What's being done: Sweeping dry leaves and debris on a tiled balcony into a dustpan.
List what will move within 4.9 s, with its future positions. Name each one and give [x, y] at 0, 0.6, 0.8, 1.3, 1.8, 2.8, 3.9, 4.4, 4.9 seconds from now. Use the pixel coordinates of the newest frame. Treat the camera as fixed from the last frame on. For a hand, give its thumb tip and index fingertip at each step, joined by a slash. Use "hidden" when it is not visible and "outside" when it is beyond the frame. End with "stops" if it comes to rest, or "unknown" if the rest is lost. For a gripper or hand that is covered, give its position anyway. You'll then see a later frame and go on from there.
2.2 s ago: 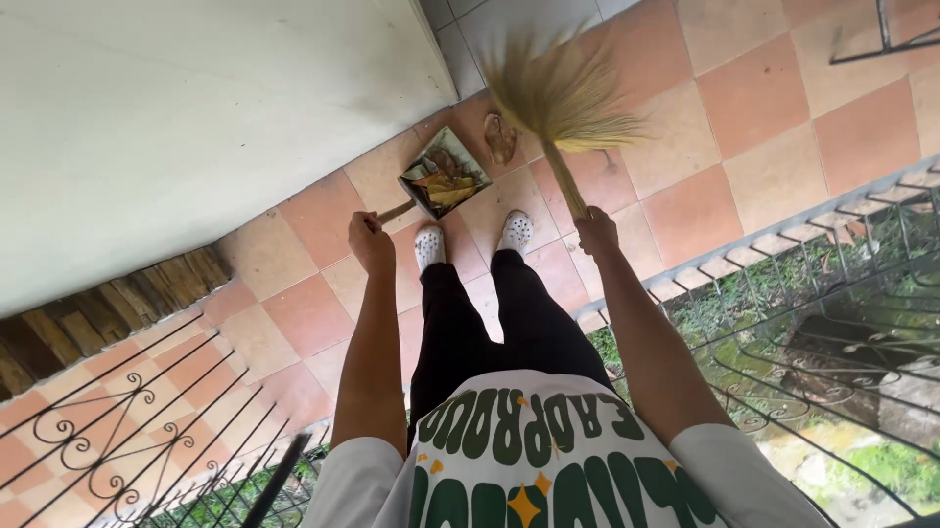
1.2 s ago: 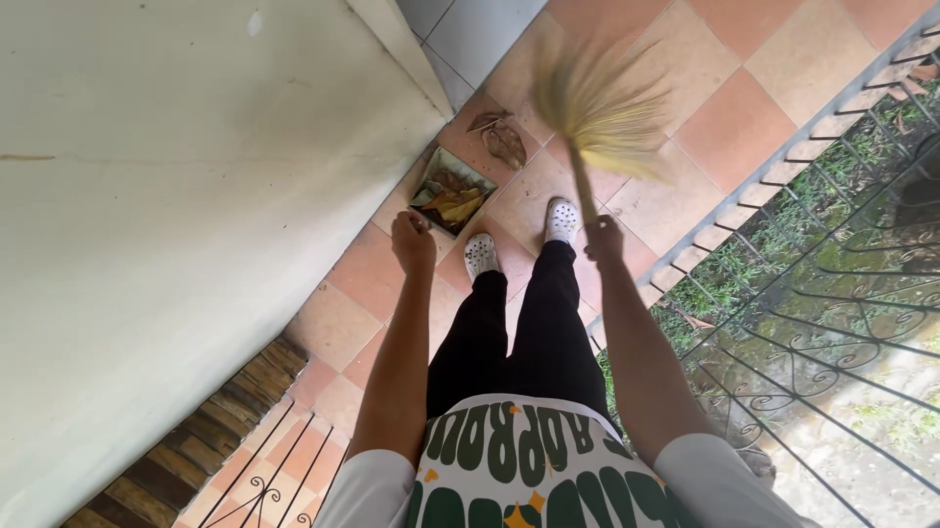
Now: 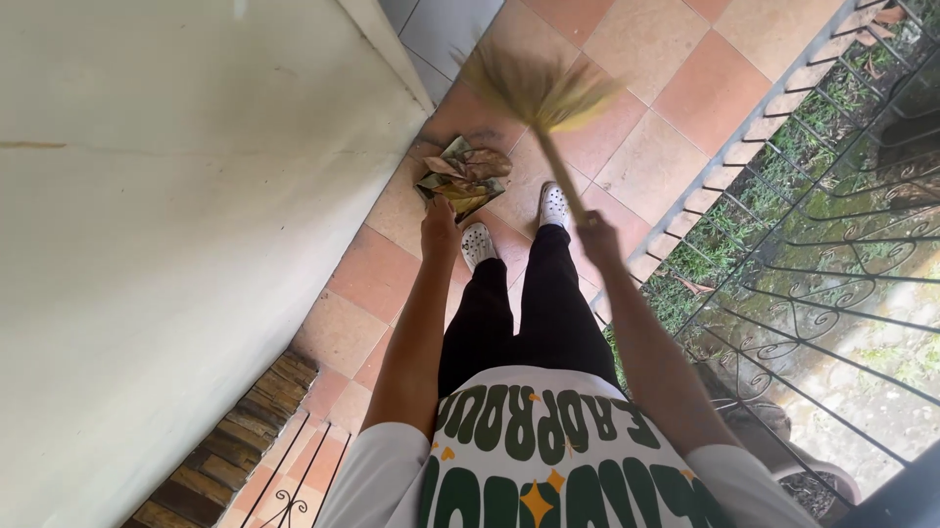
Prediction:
straw broom: [542, 132] [508, 196] [546, 167] [612, 70] [513, 229] [416, 210] [458, 253] [448, 320] [442, 268]
long-handled metal dustpan: [458, 182] [455, 189] [459, 190] [449, 220] [471, 267] [424, 313] [393, 331] [391, 339] [392, 341]
pile of dry leaves: [463, 179] [455, 194] [459, 193] [451, 224] [472, 270] [426, 317] [395, 335] [398, 348] [395, 345]
narrow brown dry leaf: [413, 168] [413, 168] [413, 168] [413, 168] [413, 168] [413, 168] [403, 300] [412, 312] [422, 325]
left hand: [450, 215]/[452, 214] [445, 218]/[443, 215] [435, 232]/[432, 222] [442, 281]/[437, 275] [473, 301]/[464, 299] [436, 375]/[431, 375] [407, 362]/[391, 362] [405, 361]/[396, 361] [412, 365]/[400, 366]
right hand: [579, 225]/[580, 218] [672, 281]/[661, 269] [738, 278]/[721, 257] [714, 156]/[720, 134] [590, 253]/[587, 238] [522, 247]/[514, 223] [520, 295]/[524, 275] [578, 312]/[567, 294] [514, 307]/[513, 289]

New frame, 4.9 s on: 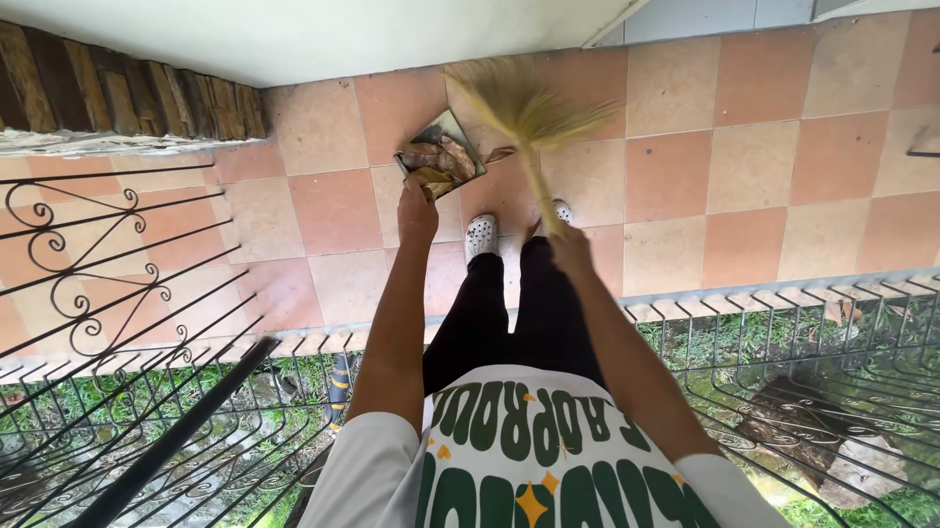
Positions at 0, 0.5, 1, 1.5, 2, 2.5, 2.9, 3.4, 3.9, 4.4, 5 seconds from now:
straw broom: [529, 150] [491, 182] [606, 147] [486, 196] [472, 205] [560, 176] [547, 139] [437, 155] [467, 257] [459, 194] [495, 301]
long-handled metal dustpan: [439, 158] [437, 165] [443, 178] [428, 199] [421, 205] [431, 201] [427, 222] [450, 281] [453, 301] [453, 300] [468, 311]
pile of dry leaves: [438, 164] [435, 172] [441, 185] [428, 202] [418, 207] [429, 207] [427, 227] [452, 288] [455, 306] [455, 306] [473, 315]
left hand: [432, 195]/[423, 185] [427, 190]/[422, 181] [397, 223]/[394, 217] [420, 233]/[417, 230] [412, 235]/[406, 229] [399, 256]/[394, 250] [414, 298]/[405, 293] [465, 338]/[456, 337] [481, 340]/[472, 341] [481, 337]/[473, 337] [484, 336]/[476, 333]
right hand: [551, 235]/[558, 223] [614, 297]/[612, 278] [682, 299]/[690, 278] [524, 268]/[532, 254] [629, 294]/[619, 273] [682, 290]/[680, 265] [694, 217]/[691, 189] [579, 185]/[562, 152] [559, 224]/[552, 219] [618, 196]/[611, 165] [609, 282]/[596, 265]

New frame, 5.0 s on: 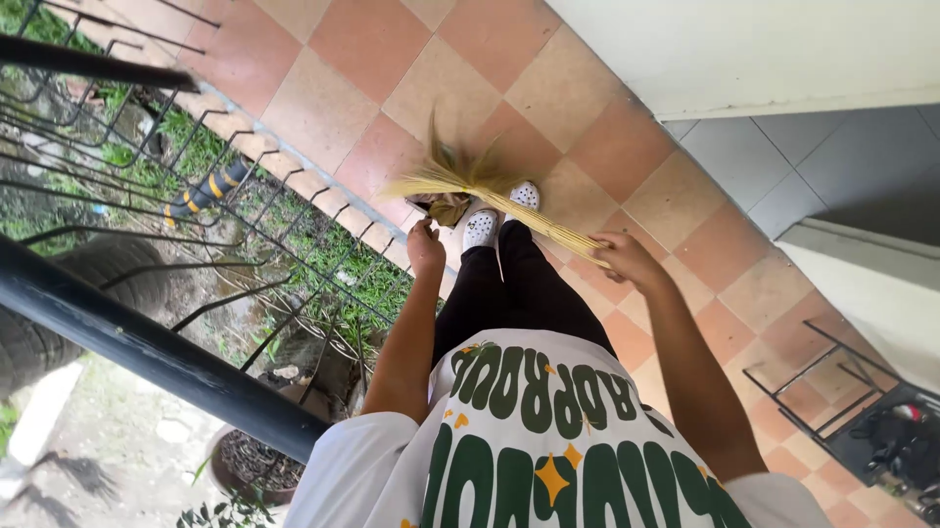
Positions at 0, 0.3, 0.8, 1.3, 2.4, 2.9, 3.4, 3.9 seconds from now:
straw broom: [492, 199] [571, 208] [746, 259] [871, 344] outside outside [863, 230] [825, 235]
long-handled metal dustpan: [442, 199] [464, 190] [573, 206] [741, 240] outside [934, 204] [824, 281] [783, 309]
pile of dry leaves: [444, 207] [458, 196] [565, 208] [734, 240] [934, 179] [928, 210] [820, 289] [777, 315]
left hand: [437, 231]/[431, 223] [441, 233]/[437, 226] [531, 224]/[531, 217] [703, 222]/[704, 219] [902, 200]/[904, 192] [891, 262]/[889, 256] [795, 323]/[792, 321] [758, 352]/[754, 349]
right hand: [596, 254]/[591, 238] [692, 317]/[687, 296] [777, 386]/[776, 370] [848, 436]/[839, 426] outside outside outside [884, 281]/[877, 272]

